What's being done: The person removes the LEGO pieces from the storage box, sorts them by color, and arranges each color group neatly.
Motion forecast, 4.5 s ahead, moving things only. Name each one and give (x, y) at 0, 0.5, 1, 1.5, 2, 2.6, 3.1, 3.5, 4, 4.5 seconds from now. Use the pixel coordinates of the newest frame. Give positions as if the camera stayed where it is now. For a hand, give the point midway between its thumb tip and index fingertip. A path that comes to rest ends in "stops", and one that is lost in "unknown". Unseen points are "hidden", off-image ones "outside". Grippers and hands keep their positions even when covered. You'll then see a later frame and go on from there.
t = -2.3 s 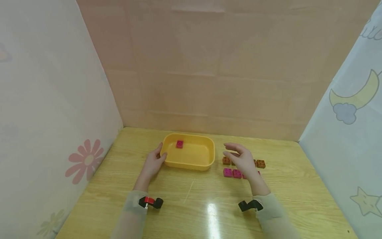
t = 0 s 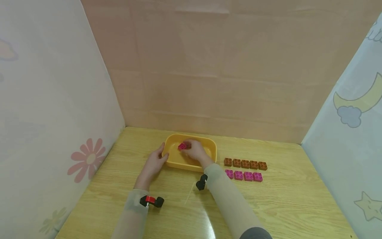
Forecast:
pink LEGO brick: (182, 147) (182, 147) (182, 147) (182, 147) (185, 145) (196, 143) (212, 147) (232, 153) (260, 163) (268, 176)
right hand: (184, 148) (183, 149) (184, 149) (184, 150) (185, 147) (197, 143) (214, 148) (235, 154) (265, 165) (271, 177)

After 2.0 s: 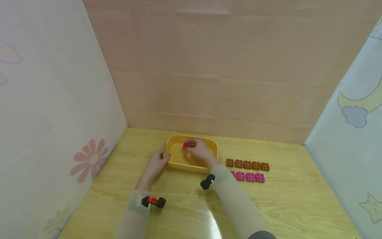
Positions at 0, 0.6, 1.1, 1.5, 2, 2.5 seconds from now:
pink LEGO brick: (186, 145) (197, 143) (213, 147) (234, 153) (262, 164) (270, 177)
right hand: (187, 148) (198, 144) (215, 149) (237, 155) (267, 166) (273, 178)

